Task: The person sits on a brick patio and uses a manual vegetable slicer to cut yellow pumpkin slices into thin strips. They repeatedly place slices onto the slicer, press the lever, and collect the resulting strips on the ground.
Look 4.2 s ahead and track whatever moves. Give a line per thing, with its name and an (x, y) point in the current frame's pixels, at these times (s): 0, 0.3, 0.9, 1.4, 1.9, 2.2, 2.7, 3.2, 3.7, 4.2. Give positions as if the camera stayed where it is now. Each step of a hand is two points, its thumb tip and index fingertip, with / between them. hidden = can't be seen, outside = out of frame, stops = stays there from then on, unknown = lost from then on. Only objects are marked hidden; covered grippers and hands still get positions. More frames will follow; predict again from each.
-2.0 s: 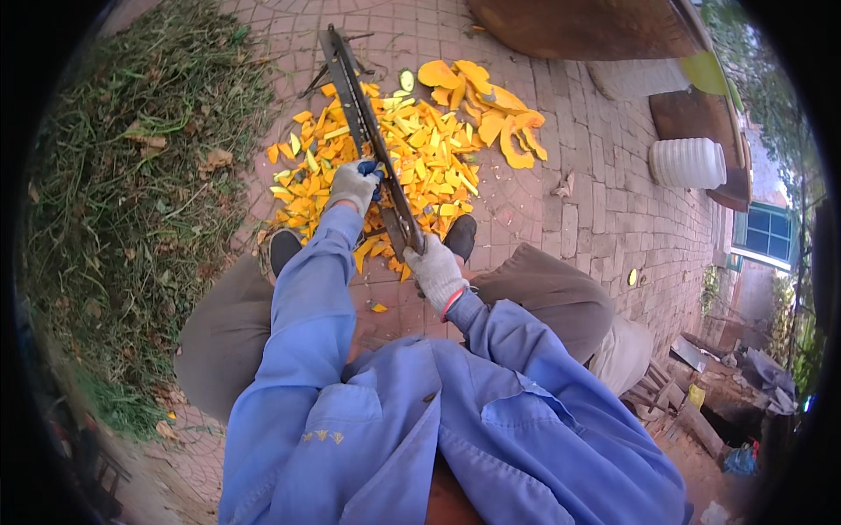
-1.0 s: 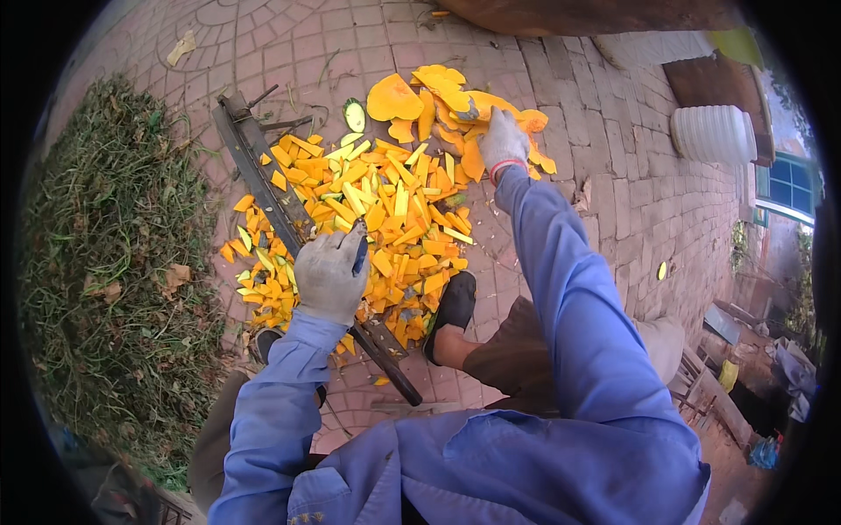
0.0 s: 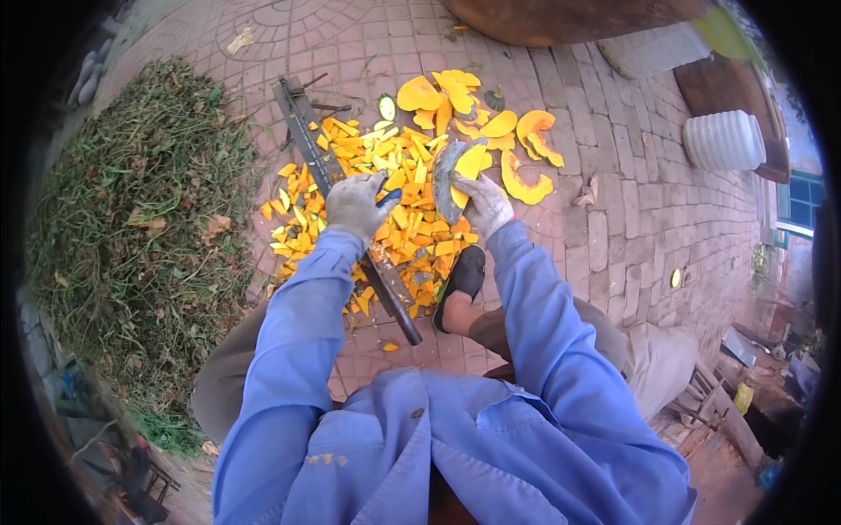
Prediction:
long metal lever slicer: (328, 190) (328, 190) (347, 187) (355, 178) (359, 177) (347, 185) (356, 182) (355, 176) (343, 185) (354, 181)
thick pumpkin wedge with grey-green rind: (457, 175) (414, 208) (331, 245) (343, 234) (343, 221) (340, 230) (347, 215) (342, 215) (349, 217) (353, 220)
left hand: (393, 199)/(381, 174) (414, 246)/(393, 209) (340, 249)/(330, 239) (350, 245)/(337, 229) (343, 234)/(323, 217) (351, 241)/(336, 236) (349, 231)/(325, 210) (340, 224)/(312, 213) (353, 226)/(335, 220) (359, 234)/(340, 224)
right hand: (458, 178)/(452, 167) (423, 245)/(404, 210) (395, 290)/(406, 292) (404, 286)/(418, 286) (403, 288)/(418, 284) (406, 292)/(423, 289) (417, 291)/(434, 285) (402, 288)/(415, 282) (407, 296)/(427, 289) (409, 294)/(424, 285)

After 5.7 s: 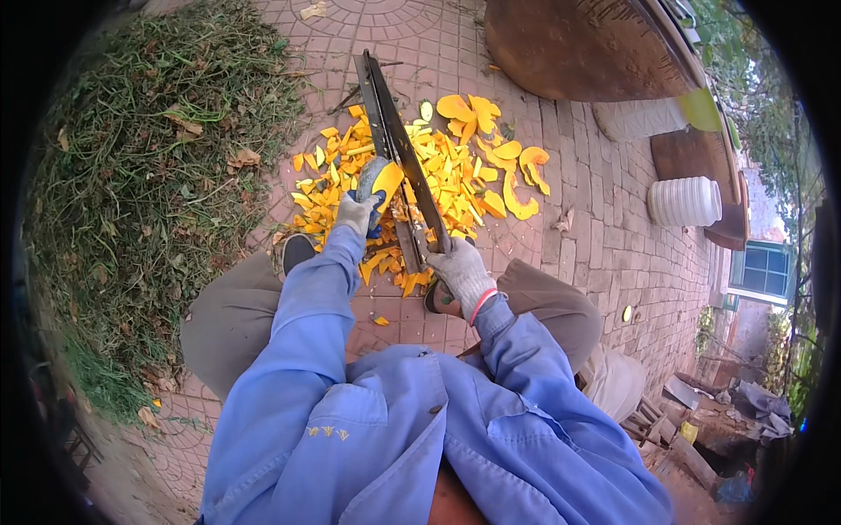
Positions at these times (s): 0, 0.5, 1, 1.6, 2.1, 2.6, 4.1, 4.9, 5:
left hand: (376, 191)/(361, 189) (385, 206)/(354, 199) (357, 197)/(359, 168) (367, 194)/(355, 169) (370, 194)/(355, 169) (378, 194)/(359, 193) (378, 194)/(360, 175) (388, 205)/(367, 192) (386, 205)/(366, 192)

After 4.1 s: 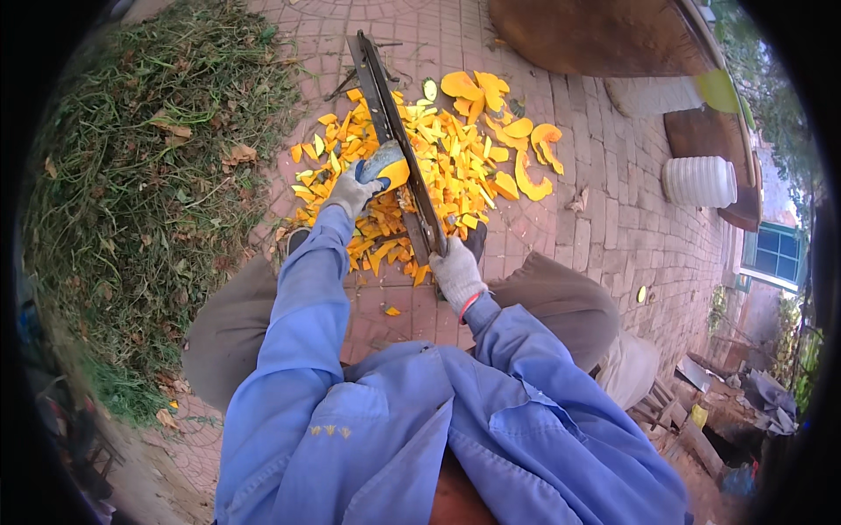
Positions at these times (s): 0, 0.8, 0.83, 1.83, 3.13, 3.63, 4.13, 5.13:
left hand: (386, 182)/(367, 162) (397, 193)/(374, 179) (395, 193)/(374, 179) (378, 190)/(367, 164) (389, 182)/(366, 170) (389, 189)/(371, 177) (400, 191)/(376, 179) (391, 187)/(370, 165)
right hand: (436, 256)/(446, 252) (453, 252)/(464, 247) (451, 252)/(462, 246) (439, 254)/(449, 249) (443, 250)/(453, 244) (438, 253)/(449, 249) stops

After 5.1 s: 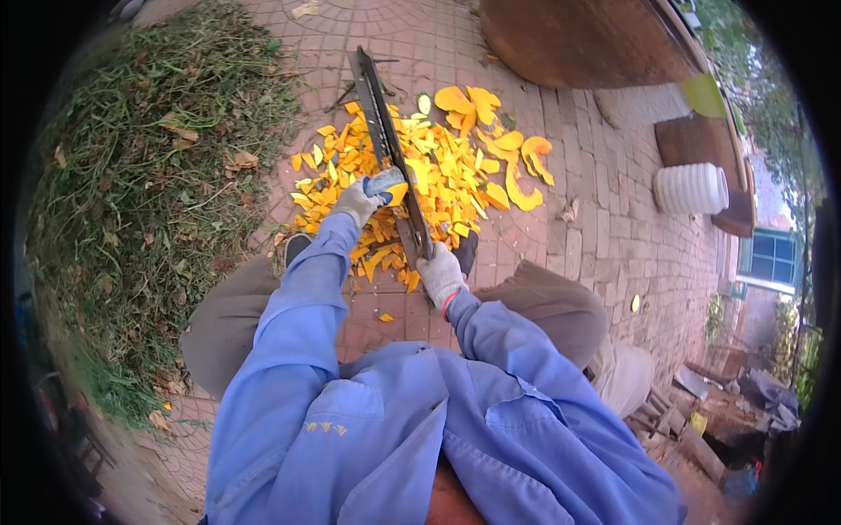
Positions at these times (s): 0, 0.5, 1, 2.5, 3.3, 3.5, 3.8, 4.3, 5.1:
left hand: (382, 197)/(362, 177) (377, 192)/(371, 175) (382, 193)/(373, 172) (375, 196)/(375, 196) (380, 195)/(382, 195) (386, 198)/(387, 197) (378, 198)/(382, 196) stops
right hand: (422, 260)/(433, 254) (434, 261)/(447, 255) (434, 261)/(446, 254) (424, 263)/(434, 257) (430, 261)/(446, 257) (422, 265)/(431, 261) (430, 264)/(442, 260) (438, 261)/(451, 257) (436, 259)/(449, 255)

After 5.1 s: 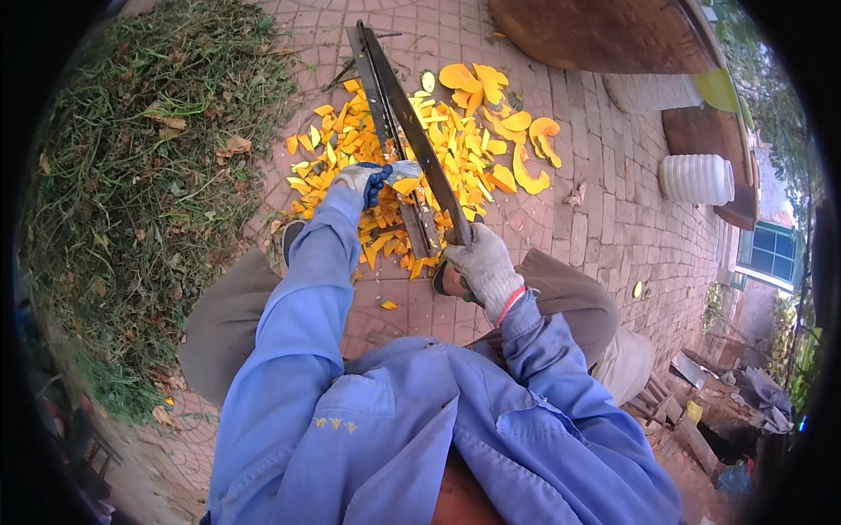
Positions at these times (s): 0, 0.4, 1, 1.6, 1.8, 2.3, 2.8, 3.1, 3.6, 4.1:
thick pumpkin wedge with grey-green rind: (405, 176) (405, 187) (403, 172) (392, 158) (394, 158) (395, 163) stops
right hand: (446, 247)/(459, 243) (438, 254)/(450, 249) (435, 252)/(447, 248) (439, 251)/(455, 246) (440, 252)/(454, 247) (448, 252)/(459, 245) (434, 255)/(444, 251) (441, 255)/(452, 251) (426, 253)/(436, 246) (437, 254)/(446, 251)

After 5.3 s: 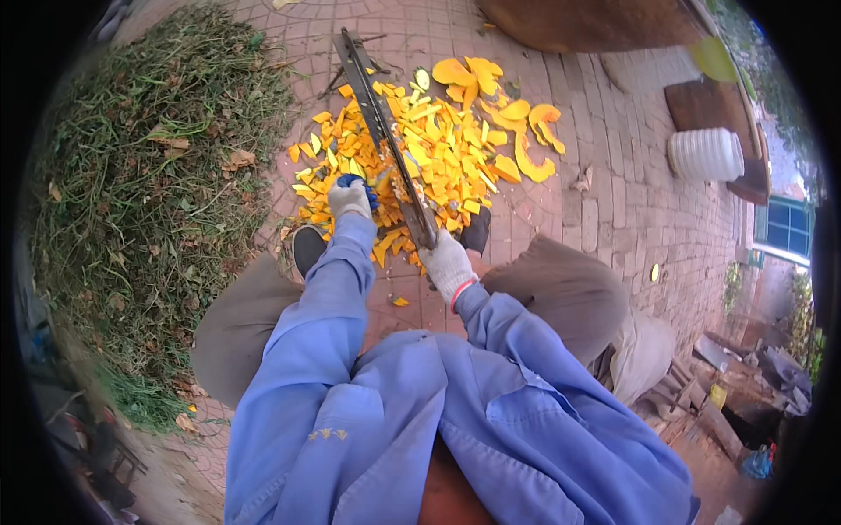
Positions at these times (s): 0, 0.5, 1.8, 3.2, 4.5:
flat orange pumpkin slice: (507, 168) (507, 168) (456, 167) (374, 162) (389, 169)
left hand: (357, 176)/(357, 177) (437, 187)/(433, 175) (443, 184)/(431, 163) (365, 171)/(366, 176) (373, 165)/(370, 171)
right hand: (420, 250)/(432, 248) (498, 194)/(502, 193) (460, 187)/(457, 166) (431, 224)/(437, 238) (421, 235)/(430, 236)

